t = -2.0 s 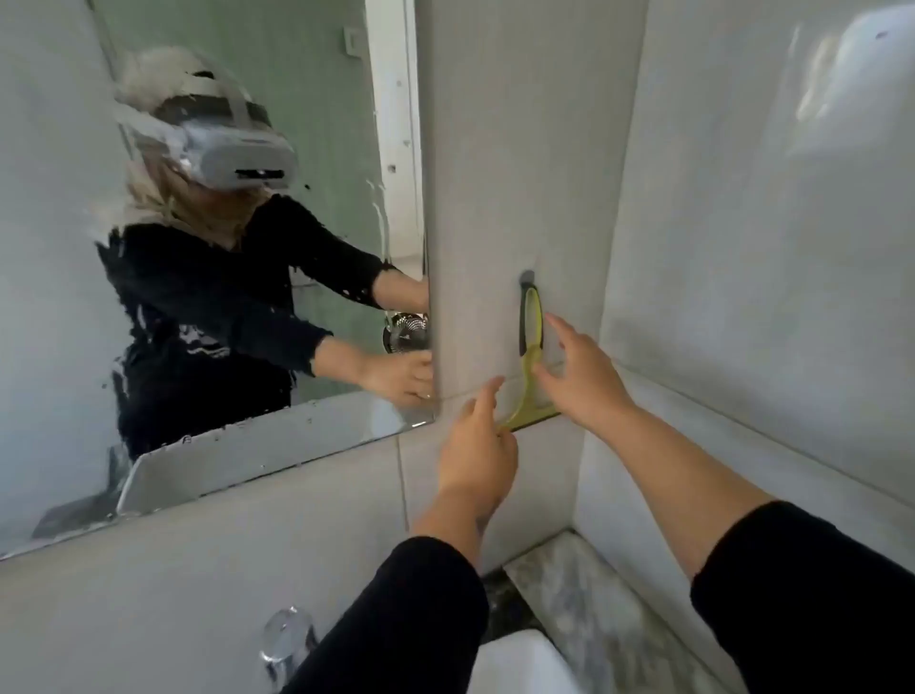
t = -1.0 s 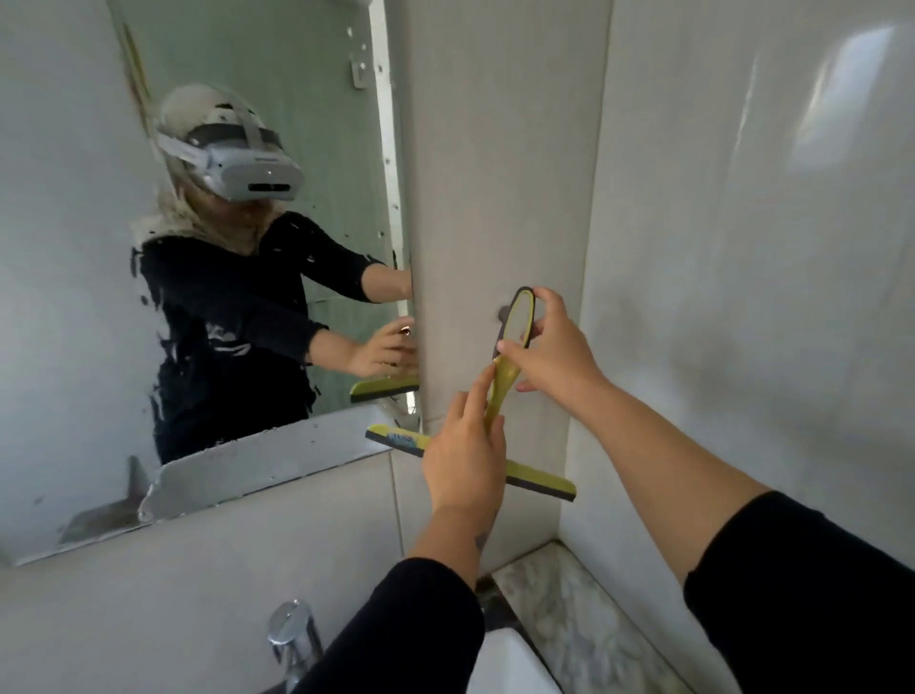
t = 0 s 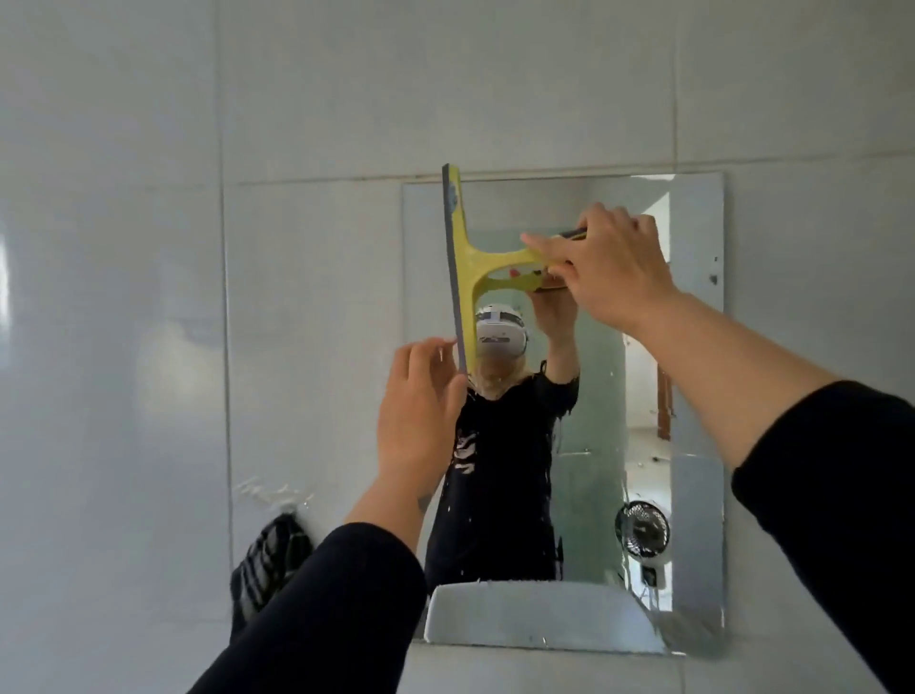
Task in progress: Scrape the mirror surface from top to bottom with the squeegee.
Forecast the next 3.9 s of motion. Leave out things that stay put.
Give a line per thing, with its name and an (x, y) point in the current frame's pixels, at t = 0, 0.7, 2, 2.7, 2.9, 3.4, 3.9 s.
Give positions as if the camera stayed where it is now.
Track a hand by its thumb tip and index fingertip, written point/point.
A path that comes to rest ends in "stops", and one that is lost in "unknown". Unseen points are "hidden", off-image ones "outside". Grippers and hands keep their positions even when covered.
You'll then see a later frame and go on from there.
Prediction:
yellow-green squeegee: (493, 262) (445, 202) (693, 246) (498, 292) (483, 307) (594, 308) (689, 324)
left hand: (460, 375)/(446, 341) (497, 400)/(449, 340) (514, 404)/(471, 339) (470, 391)/(424, 340) (464, 395)/(411, 345) (524, 416)/(486, 360) (531, 423)/(495, 362)
right hand: (552, 253)/(524, 224) (496, 206)/(459, 172) (689, 277)/(693, 239) (483, 329)/(501, 285) (500, 341)/(489, 297) (633, 345)/(598, 308) (715, 375)/(694, 324)

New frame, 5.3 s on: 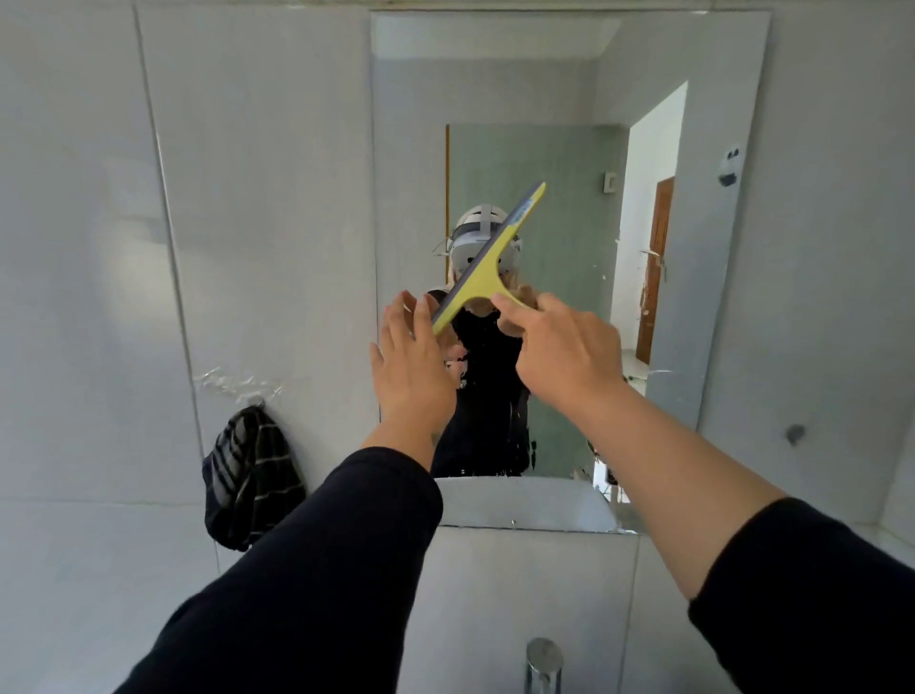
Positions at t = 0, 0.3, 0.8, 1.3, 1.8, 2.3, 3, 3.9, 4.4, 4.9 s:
yellow-green squeegee: (490, 283) (567, 287) (668, 321) (592, 351) (461, 364) (510, 374) (661, 407) (476, 425) (477, 446) (588, 455)
left hand: (456, 356)/(418, 294) (504, 361)/(468, 295) (508, 375)/(477, 310) (471, 372)/(439, 306) (411, 389)/(376, 326) (463, 402)/(431, 337) (509, 420)/(487, 353) (406, 411)/(396, 353) (427, 451)/(416, 393) (485, 464)/(475, 404)
right hand: (532, 329)/(492, 283) (612, 337)/(574, 284) (676, 376)/(667, 319) (571, 397)/(589, 347) (474, 425)/(466, 364) (558, 433)/(520, 369) (668, 463)/(659, 405) (467, 474)/(475, 417) (522, 506)/(485, 440) (625, 517)/(596, 455)

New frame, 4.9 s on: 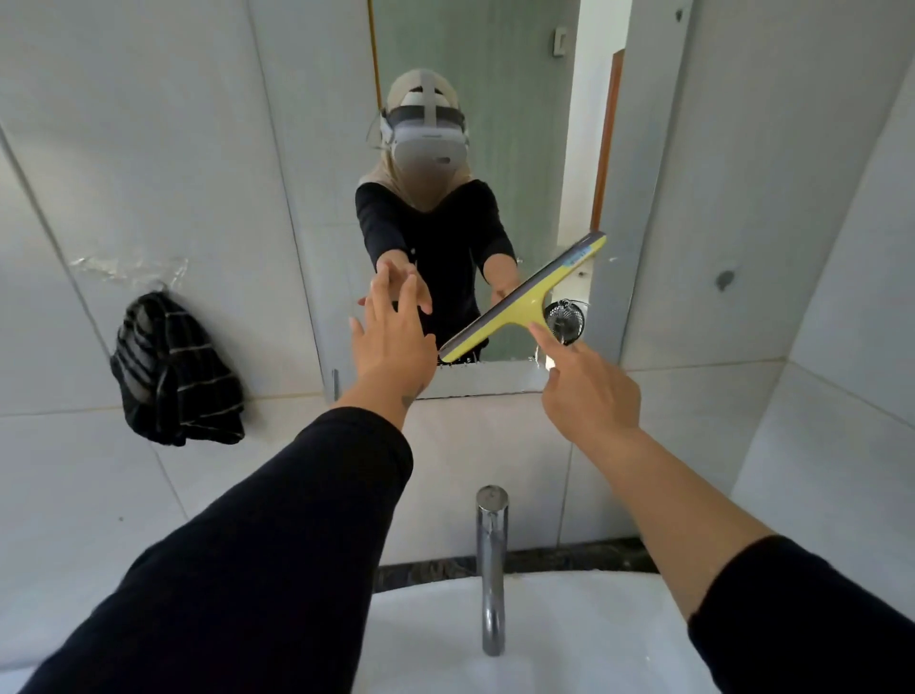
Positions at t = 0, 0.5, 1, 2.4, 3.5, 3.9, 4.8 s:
yellow-green squeegee: (529, 312) (580, 360) (494, 378) (545, 385) (672, 423) (700, 401) (729, 363)
left hand: (426, 333)/(410, 272) (431, 339)/(414, 277) (398, 359)/(382, 302) (500, 403)/(492, 347) (660, 381)/(663, 314) (692, 405)/(696, 396) (718, 417)/(724, 345)
right hand: (564, 367)/(537, 311) (576, 405)/(576, 359) (476, 420)/(489, 374) (595, 432)/(554, 384) (730, 433)/(690, 404) (724, 407)/(714, 367) (721, 314)/(744, 276)

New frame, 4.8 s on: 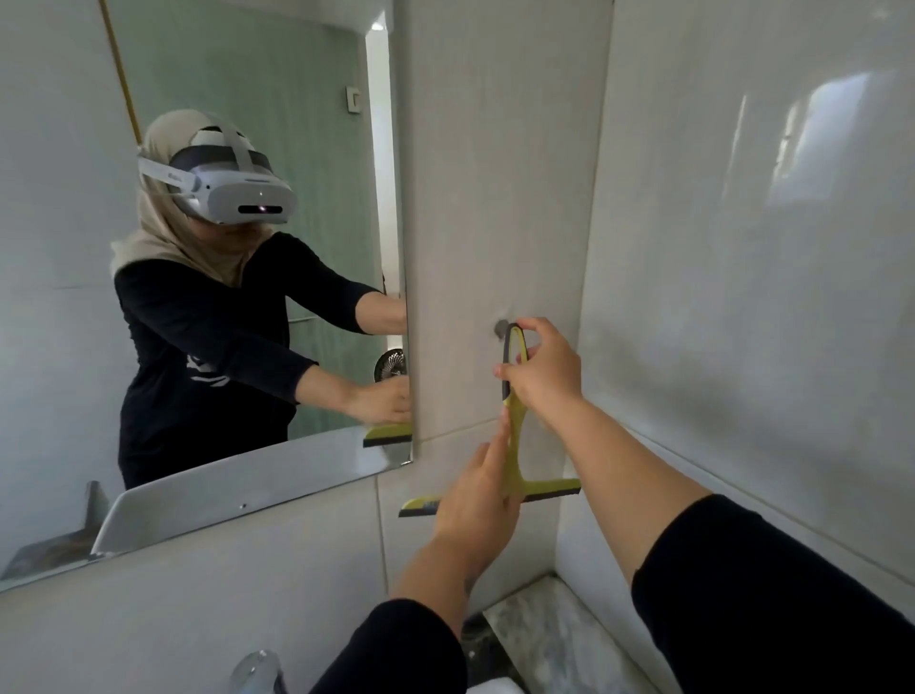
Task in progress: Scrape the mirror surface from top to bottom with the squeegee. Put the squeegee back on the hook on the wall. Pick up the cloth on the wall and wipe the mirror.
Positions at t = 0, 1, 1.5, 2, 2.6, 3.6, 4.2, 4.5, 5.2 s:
left hand: (513, 481)/(506, 401) (464, 475)/(466, 431) (43, 567)/(79, 523) outside outside outside outside outside outside
right hand: (499, 367)/(513, 324) (458, 415)/(474, 376) (55, 519)/(82, 482) outside outside unknown

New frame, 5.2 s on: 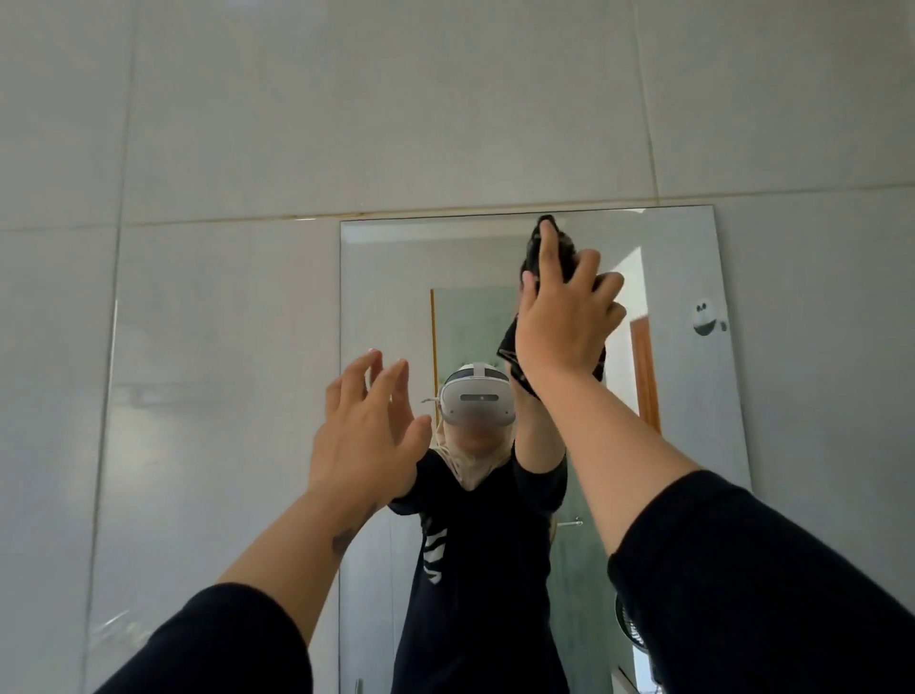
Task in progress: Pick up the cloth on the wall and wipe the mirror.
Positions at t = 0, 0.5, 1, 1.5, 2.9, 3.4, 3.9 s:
black striped cloth: (553, 293) (396, 364) (563, 373) (706, 437) (506, 545) (693, 581) (634, 650)
left hand: (424, 410)/(401, 354) (351, 449)/(319, 389) (416, 496)/(385, 429) (423, 508)/(382, 430) (401, 638)/(411, 541) (424, 666)/(437, 564) (432, 653)/(437, 577)
right hand: (534, 274)/(552, 223) (365, 372)/(348, 322) (532, 368)/(526, 315) (696, 403)/(725, 358) (488, 546)/(470, 491) (678, 559)/(697, 507) (613, 618)/(643, 573)

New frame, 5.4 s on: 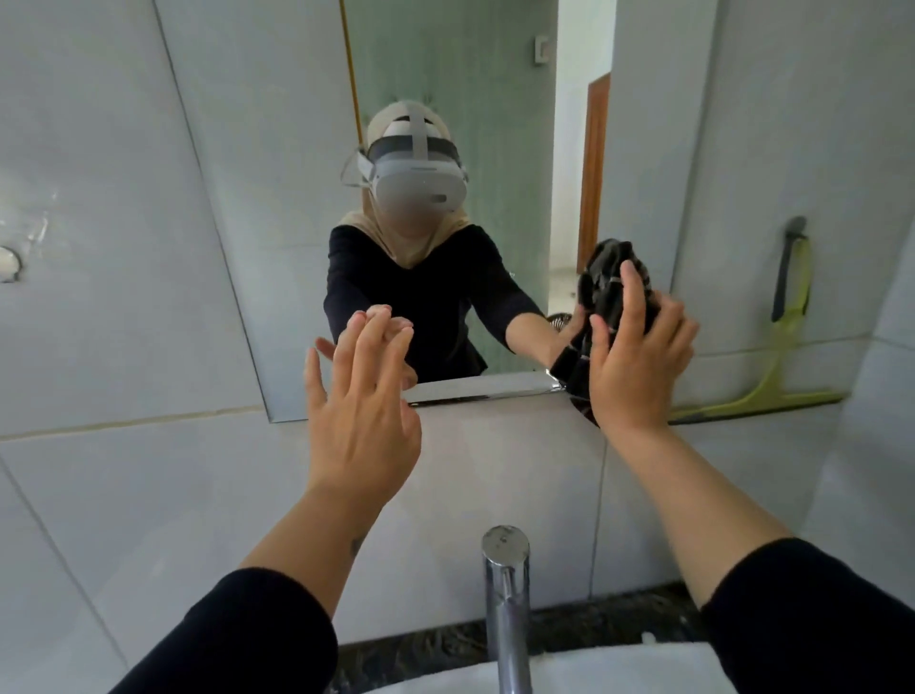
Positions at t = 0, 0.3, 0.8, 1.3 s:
black striped cloth: (608, 322) (548, 355) (355, 391) (70, 390)
left hand: (397, 408)/(403, 328) (394, 406)/(404, 329) (246, 433)/(230, 367) outside/(6, 313)
right hand: (598, 311)/(631, 264) (535, 348)/(568, 303) (342, 409)/(310, 343) (68, 343)/(54, 304)

